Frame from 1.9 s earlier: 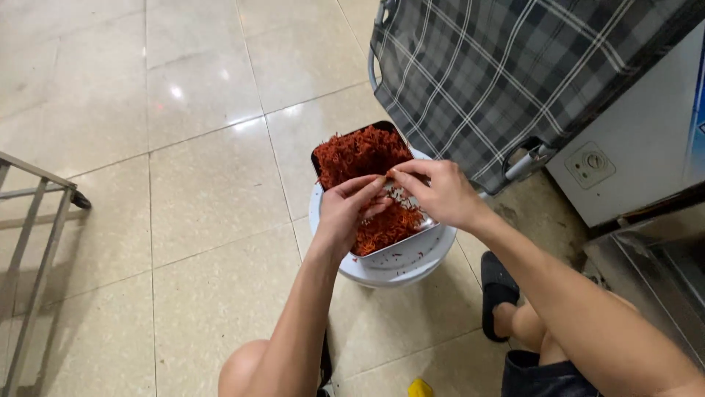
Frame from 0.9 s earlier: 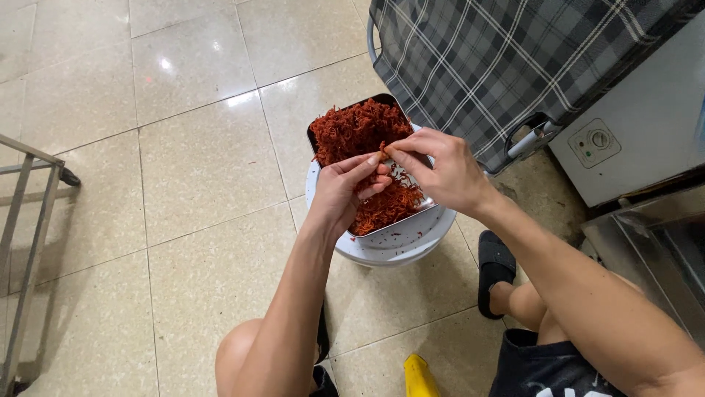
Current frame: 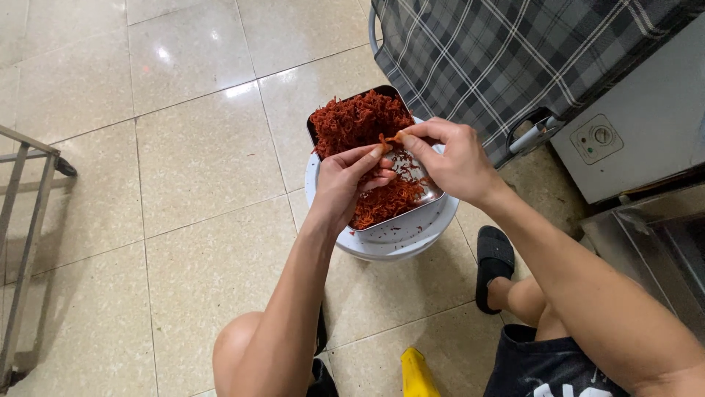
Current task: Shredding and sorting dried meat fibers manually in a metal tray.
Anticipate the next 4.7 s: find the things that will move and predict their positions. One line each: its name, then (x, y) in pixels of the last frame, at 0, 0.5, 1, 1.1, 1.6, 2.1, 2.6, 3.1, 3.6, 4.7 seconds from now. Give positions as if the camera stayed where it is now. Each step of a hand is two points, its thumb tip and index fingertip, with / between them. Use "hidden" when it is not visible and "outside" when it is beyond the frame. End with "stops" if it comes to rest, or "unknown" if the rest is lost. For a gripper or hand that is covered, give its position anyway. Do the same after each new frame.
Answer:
right hand: (407, 139)/(404, 132) (398, 150)/(396, 145) (400, 151)/(396, 145) (400, 149)/(397, 140) (401, 146)/(400, 143) (401, 156)/(400, 150) (402, 154)/(397, 149) (409, 133)/(406, 130) (400, 143)/(396, 135) (395, 153)/(391, 149)

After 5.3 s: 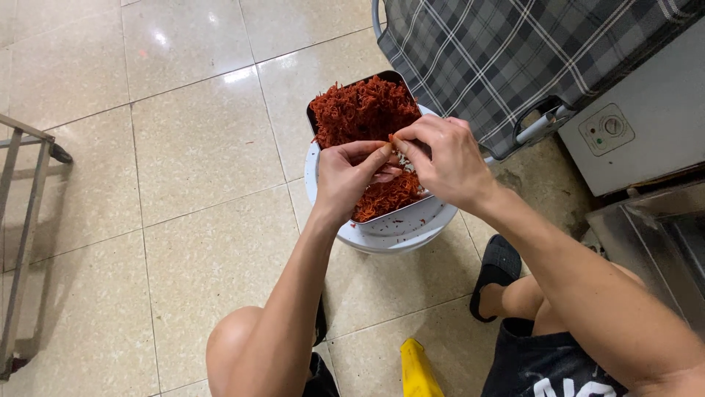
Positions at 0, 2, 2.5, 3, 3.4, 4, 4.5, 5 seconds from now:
small clump of red dried meat fibers: (391, 141) hidden hidden hidden (383, 179) (413, 170) (403, 155) (392, 170)
right hand: (400, 145)/(399, 141) (315, 267)/(321, 264) unknown

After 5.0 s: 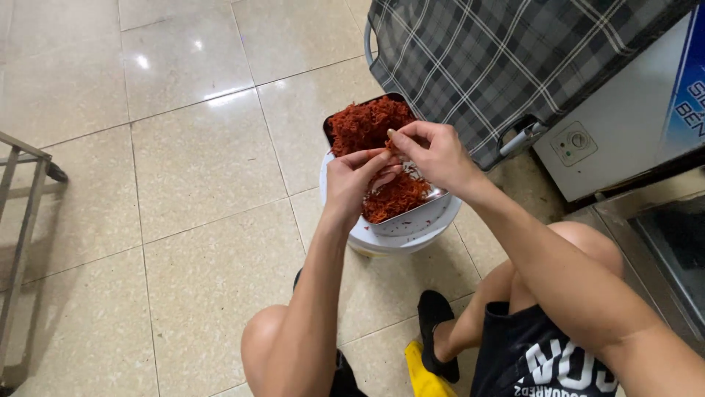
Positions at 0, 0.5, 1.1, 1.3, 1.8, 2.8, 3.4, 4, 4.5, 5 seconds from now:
small clump of red dried meat fibers: (390, 147) (397, 153) (390, 154) (390, 152) (393, 155) (391, 155) (390, 157) (384, 158) (384, 162) (391, 150)
left hand: (382, 153)/(388, 151) (388, 159)/(395, 157) (380, 157)/(389, 156) (379, 159)/(388, 156) (383, 159)/(390, 159) (380, 154)/(384, 151) (384, 156)/(387, 158) (371, 152)/(388, 160) (359, 134)/(390, 152) (383, 154)/(390, 151)
right hand: (393, 133)/(391, 138) (400, 138)/(402, 139) (399, 153)/(396, 145) (400, 156)/(395, 147) (403, 158)/(400, 152) (406, 160)/(403, 153) (405, 162)/(401, 155) (395, 159)/(394, 151) (390, 170)/(387, 161) (399, 151)/(399, 150)

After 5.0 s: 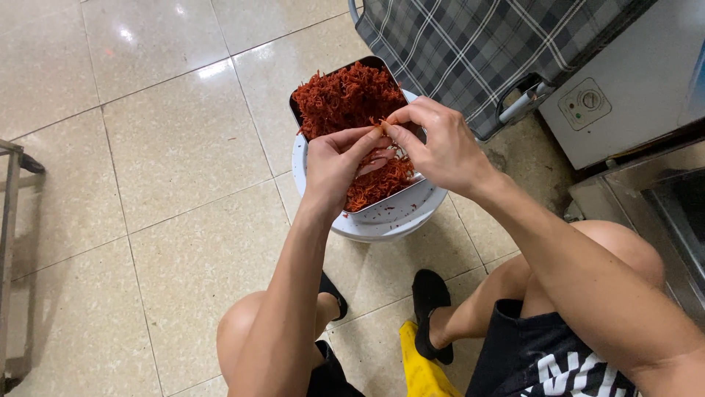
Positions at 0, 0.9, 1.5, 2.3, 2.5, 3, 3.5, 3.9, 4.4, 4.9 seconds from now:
small clump of red dried meat fibers: (382, 127) (383, 129) (381, 130) (381, 132) (381, 132) (381, 134) (380, 136) (368, 144) stops
left hand: (372, 131)/(382, 128) (376, 138)/(384, 134) (377, 136)/(386, 137) (373, 132)/(384, 131) (374, 132)/(383, 130) (361, 131)/(366, 129) (371, 140)/(373, 145) (351, 125)/(369, 115) (357, 141)/(371, 111) (364, 143)/(370, 109)
right hand: (390, 128)/(391, 127) (395, 131)/(395, 127) (395, 136)/(392, 131) (394, 137)/(393, 130) (394, 137)/(393, 131) (396, 137)/(393, 132) (405, 138)/(398, 129) (383, 154)/(382, 140) (386, 140)/(386, 133) (383, 146)/(386, 138)

